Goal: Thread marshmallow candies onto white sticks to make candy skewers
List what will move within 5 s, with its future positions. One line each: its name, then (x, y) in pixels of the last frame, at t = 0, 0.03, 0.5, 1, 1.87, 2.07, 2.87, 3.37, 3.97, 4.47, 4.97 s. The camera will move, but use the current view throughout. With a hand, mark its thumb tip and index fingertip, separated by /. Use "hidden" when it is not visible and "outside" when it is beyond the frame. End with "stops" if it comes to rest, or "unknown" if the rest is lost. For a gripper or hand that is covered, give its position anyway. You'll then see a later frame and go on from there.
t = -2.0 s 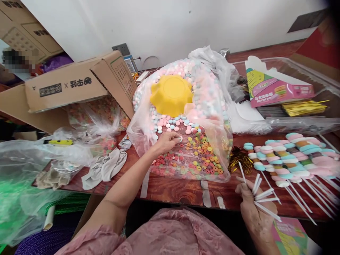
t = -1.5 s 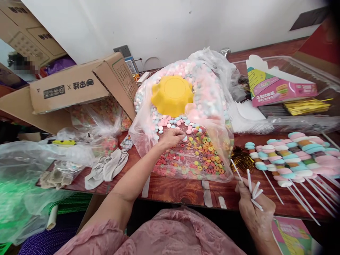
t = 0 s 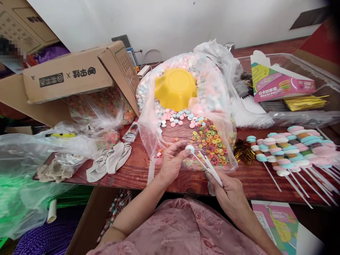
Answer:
bunch of white sticks: (211, 170) (212, 170) (207, 173) (216, 176) hidden hidden (246, 187) (244, 188) (231, 185) (215, 177) (217, 175)
white skewer stick: (201, 162) (201, 162) (198, 164) (200, 169) hidden hidden (235, 170) (233, 169) (222, 167) (209, 167) (207, 169)
pastel macaron marshmallow: (190, 149) (190, 149) (190, 153) (192, 156) hidden hidden (233, 167) (231, 167) (221, 166) (207, 165) (204, 165)
yellow ring candy: hidden hidden hidden hidden hidden hidden hidden hidden (204, 154) (200, 155) (196, 158)
left hand: (191, 150)/(188, 143) (191, 150)/(188, 143) (190, 159)/(195, 156) (190, 162)/(198, 159) (192, 154)/(202, 151) (197, 147)/(203, 147) (192, 144)/(192, 148) (198, 144)/(198, 148) (206, 156)/(202, 151) (199, 159)/(199, 158) (195, 154)/(188, 140)
right hand: (211, 178)/(210, 186) (211, 178)/(210, 186) (208, 179)/(209, 190) (203, 179)/(202, 189) unknown

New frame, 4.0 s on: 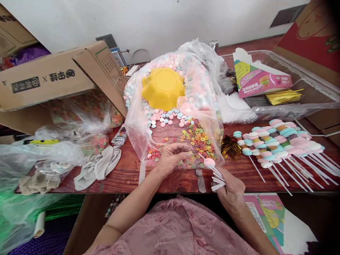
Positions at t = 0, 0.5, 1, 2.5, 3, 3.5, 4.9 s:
bunch of white sticks: (218, 181) (203, 175) (205, 172) (234, 174) (231, 175) (231, 174) (200, 181)
white skewer stick: (210, 164) (198, 165) (196, 168) (218, 161) (216, 161) (217, 162) (190, 165)
pastel macaron marshmallow: (209, 163) (196, 163) (193, 163) (220, 164) (218, 164) (218, 163) (197, 171)
yellow ring candy: (191, 153) (186, 155) (183, 158) (219, 162) (217, 162) (217, 162) (194, 168)
pastel macaron marshmallow: hidden hidden hidden hidden hidden (176, 113) (177, 154)
left hand: (193, 155)/(189, 150) (186, 159)/(186, 158) (181, 154)/(175, 140) unknown
right hand: (217, 177)/(209, 168) (210, 180)/(197, 171) (200, 176)/(193, 173) (216, 170)/(215, 170) (217, 170)/(214, 169) (217, 169)/(214, 172) (205, 183)/(194, 177)

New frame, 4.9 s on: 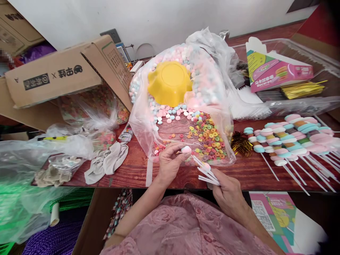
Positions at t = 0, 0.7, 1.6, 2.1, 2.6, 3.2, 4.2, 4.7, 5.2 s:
bunch of white sticks: (209, 178) (215, 174) (219, 174) (251, 171) (233, 174) (217, 183) (213, 170) (230, 166) (227, 170)
white skewer stick: (199, 161) (197, 163) (202, 163) (233, 157) (220, 161) (207, 165) (202, 161) (212, 158) (211, 159)
pastel macaron marshmallow: (206, 167) (202, 168) (206, 167) (235, 161) (223, 164) (212, 170) (204, 163) (214, 160) (212, 161)
yellow ring candy: (203, 165) (200, 166) (222, 160) (234, 158) (221, 161) (208, 166) (202, 161) hidden hidden
pastel macaron marshmallow: (186, 150) (185, 154) (202, 163) (231, 153) (217, 157) (203, 162) (198, 158) (210, 153) (208, 155)
yellow ring candy: hidden hidden hidden hidden (195, 138) (189, 153) (192, 153) (208, 149) (205, 151)
left hand: (190, 154)/(186, 147) (186, 156)/(189, 156) (202, 167)/(208, 160) (194, 127)/(193, 130) (196, 140)/(195, 138) (192, 156)/(191, 153) (193, 151)/(195, 151) (168, 126)/(171, 126) (157, 120)/(159, 121)
right hand: (214, 180)/(202, 173) (206, 177)/(207, 186) (205, 174)/(202, 181) (232, 167)/(229, 170) (225, 174)/(220, 168) (225, 185)/(209, 171) (208, 172)/(202, 170) (212, 168)/(209, 164) (211, 167)/(207, 166)

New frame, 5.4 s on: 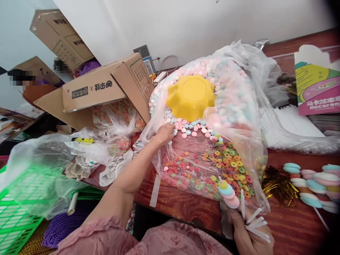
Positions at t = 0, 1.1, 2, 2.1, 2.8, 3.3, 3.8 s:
bunch of white sticks: (254, 221) (241, 216) (235, 230) (232, 225) (228, 222) (233, 225) (231, 228)
white skewer stick: (230, 197) (225, 198) (222, 203) (222, 203) (216, 202) (218, 203) (219, 206)
pastel macaron marshmallow: (232, 200) (227, 200) (228, 211) (227, 208) (220, 207) (220, 208) (222, 210)
yellow ring candy: hidden hidden (222, 205) (221, 203) (216, 201) (217, 201) (218, 205)
pastel macaron marshmallow: (226, 190) (220, 189) (216, 198) (215, 197) (211, 194) (212, 194) (213, 198)
yellow ring candy: (223, 184) (215, 183) (210, 191) (209, 190) (207, 188) (208, 189) (210, 192)
pastel macaron marshmallow: (175, 131) (195, 162) (198, 181) (199, 183) (202, 183) (204, 185) (207, 189)
left hand: (172, 131)/(175, 131) (200, 169)/(194, 155) (204, 193)/(199, 178) (206, 193)/(201, 180) (204, 192)/(203, 184) (204, 195)/(207, 187) (206, 194)/(207, 190)
right hand: (231, 209)/(224, 203) (230, 212)/(221, 205) (242, 235)/(223, 210) (242, 234)/(223, 211) (227, 221)/(216, 218) (226, 223)/(218, 223) (229, 225)/(219, 221)

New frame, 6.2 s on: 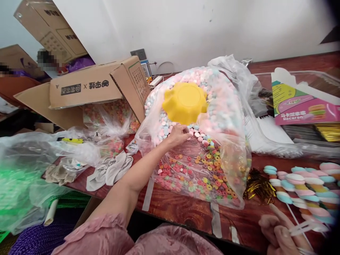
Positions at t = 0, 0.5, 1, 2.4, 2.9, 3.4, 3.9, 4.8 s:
bunch of white sticks: (303, 228) (304, 247) (246, 224) (223, 212) (242, 235) (232, 229) (245, 232) (281, 234)
pastel macaron marshmallow: hidden hidden (205, 158) (199, 183) (201, 188) (205, 186) (207, 191) (240, 198)
left hand: (189, 135)/(189, 137) (194, 139)/(197, 138) (210, 162)/(209, 155) (203, 189)/(201, 180) (201, 192)/(206, 190) (204, 194)/(211, 192) (210, 201)/(212, 190) (190, 165)/(193, 168)
right hand: (270, 223)/(261, 204) (267, 223)/(256, 209) (234, 216)/(230, 229) (223, 218)/(209, 213) (222, 224)/(213, 208) (217, 222)/(208, 208) (223, 220)/(215, 209) (245, 214)/(239, 211)

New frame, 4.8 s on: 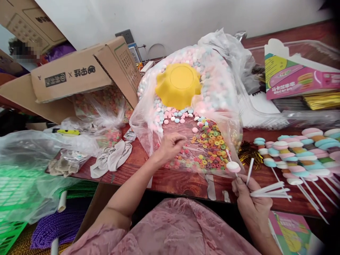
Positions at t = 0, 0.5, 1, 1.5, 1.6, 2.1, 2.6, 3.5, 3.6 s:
bunch of white sticks: (266, 190) (260, 194) (255, 197) (250, 201) (242, 202) (225, 203) (223, 203) (234, 187) (235, 188)
pastel macaron marshmallow: (233, 167) (230, 169) (227, 170) (224, 172) (220, 173) (210, 175) (206, 173) (209, 168) (210, 168)
small ring candy: hidden hidden hidden hidden (200, 158) (193, 160) (193, 157) (204, 162) (208, 164)
left hand: (187, 143)/(190, 146) (182, 146)/(184, 148) (191, 156)/(194, 159) (196, 166)/(201, 171) (198, 162)/(200, 163) (195, 160)/(190, 154) (194, 157)/(191, 154) (201, 156)/(203, 151) (198, 152)/(197, 141)

